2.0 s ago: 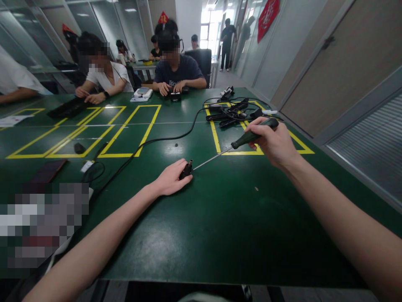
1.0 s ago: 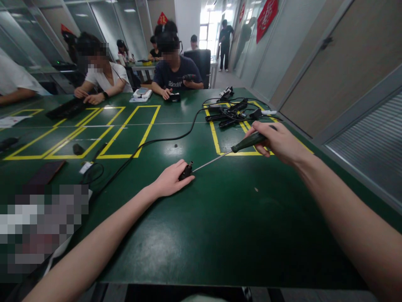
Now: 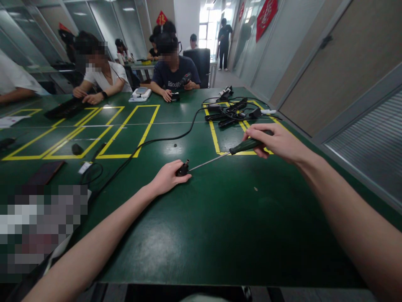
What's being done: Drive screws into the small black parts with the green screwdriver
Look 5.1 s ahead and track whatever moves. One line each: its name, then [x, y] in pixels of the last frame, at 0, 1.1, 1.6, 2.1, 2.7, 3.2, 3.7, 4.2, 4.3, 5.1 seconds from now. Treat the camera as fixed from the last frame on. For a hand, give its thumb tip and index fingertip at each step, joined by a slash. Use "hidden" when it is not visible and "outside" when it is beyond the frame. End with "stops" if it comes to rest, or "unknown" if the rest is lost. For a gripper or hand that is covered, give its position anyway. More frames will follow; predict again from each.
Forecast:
right hand: [241, 133]/[245, 143] [238, 138]/[245, 140] [238, 141]/[244, 139] [238, 141]/[244, 137] [240, 131]/[245, 139] [239, 133]/[245, 141] [240, 130]/[246, 141] [238, 133]/[247, 143] [238, 138]/[247, 142] [240, 137]/[246, 142]

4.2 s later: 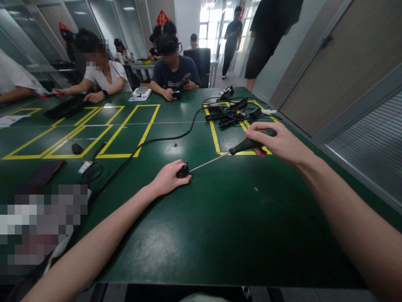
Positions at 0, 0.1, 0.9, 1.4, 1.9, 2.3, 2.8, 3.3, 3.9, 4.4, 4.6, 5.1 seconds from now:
green-handled screwdriver: [234, 150] [234, 150] [234, 151] [235, 151] [235, 151] [234, 150] [234, 150] [234, 151] [235, 151] [235, 148] [244, 146] [243, 147]
left hand: [191, 177]/[180, 178] [191, 177]/[180, 178] [191, 177]/[180, 178] [190, 177]/[179, 177] [190, 177]/[181, 177] [190, 177]/[180, 178] [191, 177]/[180, 178] [190, 177]/[181, 178] [191, 177]/[180, 178] [192, 178]/[181, 178] [192, 177]/[187, 174] [183, 182]/[190, 174]
right hand: [239, 133]/[248, 143] [239, 138]/[248, 142] [241, 137]/[247, 142] [241, 135]/[248, 143] [241, 137]/[247, 143] [240, 148]/[246, 143] [240, 146]/[246, 143] [239, 145]/[247, 143] [240, 135]/[247, 143] [240, 133]/[248, 141] [248, 127]/[255, 135] [247, 129]/[254, 137]

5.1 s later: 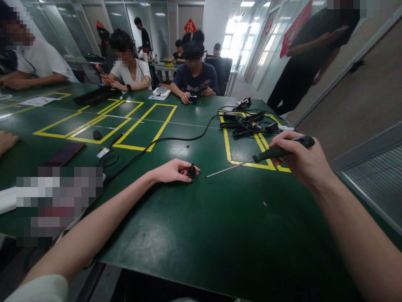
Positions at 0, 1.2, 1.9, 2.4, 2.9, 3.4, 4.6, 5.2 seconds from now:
green-handled screwdriver: [259, 158] [248, 155] [248, 157] [249, 160] stops
left hand: [192, 182]/[199, 175] [201, 179]/[197, 176] [199, 182]/[194, 174] [200, 181]/[196, 176] [198, 180]/[193, 179] stops
right hand: [267, 140]/[273, 150] [255, 147]/[263, 146] [254, 156]/[261, 150] [256, 154]/[261, 151] [253, 156]/[261, 154] [257, 152]/[264, 153] stops

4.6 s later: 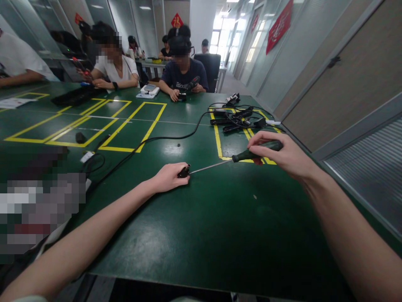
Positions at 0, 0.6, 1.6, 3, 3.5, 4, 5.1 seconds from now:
right hand: [243, 148]/[250, 152] [245, 150]/[250, 150] [244, 141]/[251, 151] [244, 141]/[249, 149] [243, 143]/[250, 149] [243, 142]/[250, 149] [243, 143]/[250, 143]

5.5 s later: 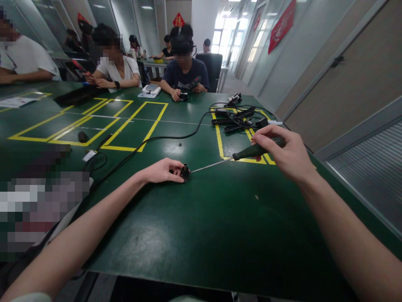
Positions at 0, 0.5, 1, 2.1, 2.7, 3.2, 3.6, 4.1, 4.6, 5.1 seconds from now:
green-handled screwdriver: [239, 155] [241, 150] [241, 147] [242, 149] [240, 149] [253, 143] [244, 147] [240, 148] stops
left hand: [184, 182]/[187, 178] [190, 177]/[191, 173] [190, 176]/[194, 169] [191, 178]/[194, 171] [192, 180]/[190, 172] [190, 183]/[190, 169] [189, 180]/[189, 173] stops
right hand: [247, 137]/[255, 143] [250, 133]/[260, 140] [251, 129]/[258, 137] [254, 134]/[256, 138] [248, 151]/[255, 138] [264, 130]/[268, 128] [256, 133]/[259, 133] [251, 135]/[252, 136] [251, 137]/[252, 137] [249, 136]/[249, 140]

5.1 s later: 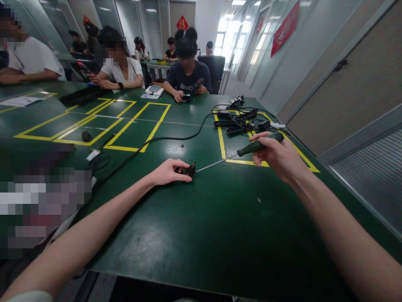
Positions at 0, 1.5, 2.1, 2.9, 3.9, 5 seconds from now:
right hand: [252, 138]/[252, 143] [254, 135]/[261, 148] [252, 141]/[260, 144] [252, 138]/[260, 148] [251, 143]/[259, 149] [251, 143]/[258, 145]

